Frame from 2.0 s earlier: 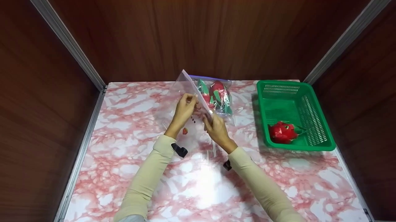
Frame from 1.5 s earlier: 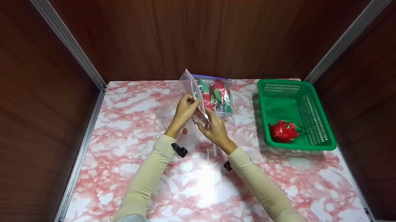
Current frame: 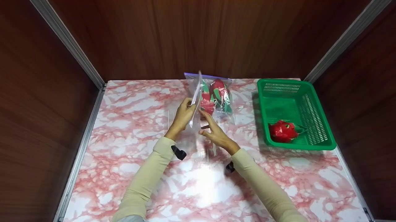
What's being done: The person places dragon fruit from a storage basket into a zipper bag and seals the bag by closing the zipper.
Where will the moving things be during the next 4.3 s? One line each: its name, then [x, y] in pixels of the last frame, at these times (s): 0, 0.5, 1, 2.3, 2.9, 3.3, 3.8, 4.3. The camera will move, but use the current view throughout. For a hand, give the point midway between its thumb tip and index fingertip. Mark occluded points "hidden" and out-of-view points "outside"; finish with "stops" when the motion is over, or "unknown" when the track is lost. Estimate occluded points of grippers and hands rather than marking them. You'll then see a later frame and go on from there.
left hand: [199, 101] [200, 108] [200, 111] [185, 111] [178, 110] [183, 110] stops
right hand: [202, 117] [205, 109] [203, 108] [214, 111] [214, 110] [210, 112] [209, 112] [214, 107]

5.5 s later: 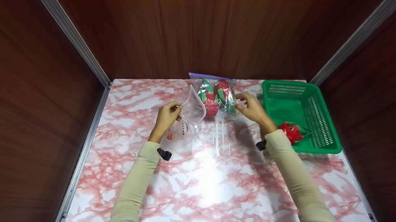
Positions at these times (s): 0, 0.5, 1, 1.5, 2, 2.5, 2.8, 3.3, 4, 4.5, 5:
right hand: [238, 99] [249, 98] [258, 99] [265, 100] [270, 103] [275, 106] [278, 109] [283, 112] [290, 116] [295, 120] [293, 128]

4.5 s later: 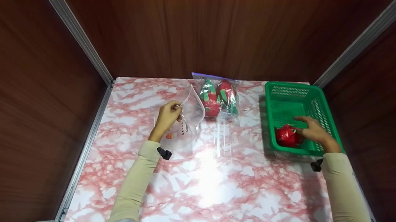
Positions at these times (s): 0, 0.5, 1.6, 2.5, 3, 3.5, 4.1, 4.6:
red dragon fruit with green leaves: [290, 136] [290, 136] [290, 134] [289, 133] [288, 132] [289, 128] [289, 121] [289, 117]
right hand: [297, 122] [296, 130] [293, 133] [292, 132] [293, 131] [297, 125] [296, 120] [294, 116]

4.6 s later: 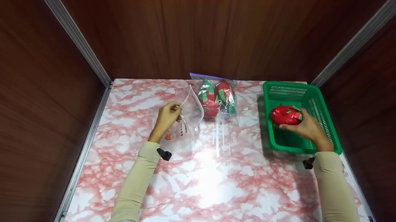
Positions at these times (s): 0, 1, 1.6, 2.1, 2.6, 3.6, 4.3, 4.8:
red dragon fruit with green leaves: [286, 116] [285, 108] [282, 106] [278, 104] [273, 104] [260, 100] [254, 99] [246, 99]
right hand: [292, 115] [290, 107] [286, 105] [282, 103] [277, 102] [264, 98] [258, 97] [250, 98]

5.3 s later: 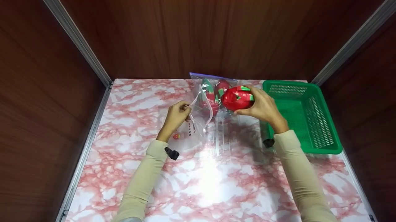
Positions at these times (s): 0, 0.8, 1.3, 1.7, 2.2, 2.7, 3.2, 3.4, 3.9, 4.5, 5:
clear zipper bag with pink seal: [188, 122] [189, 123] [189, 124] [189, 124] [186, 126] [184, 125] [183, 124] [181, 124] [179, 123] [178, 123] [179, 127]
red dragon fruit with green leaves: [238, 99] [227, 101] [222, 103] [218, 105] [214, 109] [210, 111] [209, 112] [208, 113] [207, 116] [205, 119] [200, 126]
left hand: [195, 106] [197, 105] [198, 105] [199, 106] [200, 106] [199, 106] [200, 106] [201, 107] [202, 107] [205, 108] [206, 109]
right hand: [242, 98] [230, 100] [226, 101] [222, 103] [218, 107] [215, 108] [213, 109] [211, 110] [210, 111] [211, 114] [210, 118]

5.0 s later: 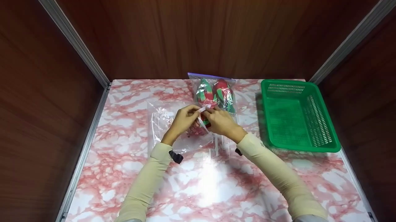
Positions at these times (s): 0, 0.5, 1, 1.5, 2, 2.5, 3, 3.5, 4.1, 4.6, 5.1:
clear zipper bag with pink seal: [178, 127] [177, 129] [177, 131] [176, 132] [176, 134] [176, 135] [176, 134] [176, 135] [177, 135] [176, 137] [177, 143]
right hand: [209, 118] [207, 123] [207, 119] [216, 111] [229, 124] [212, 140] stops

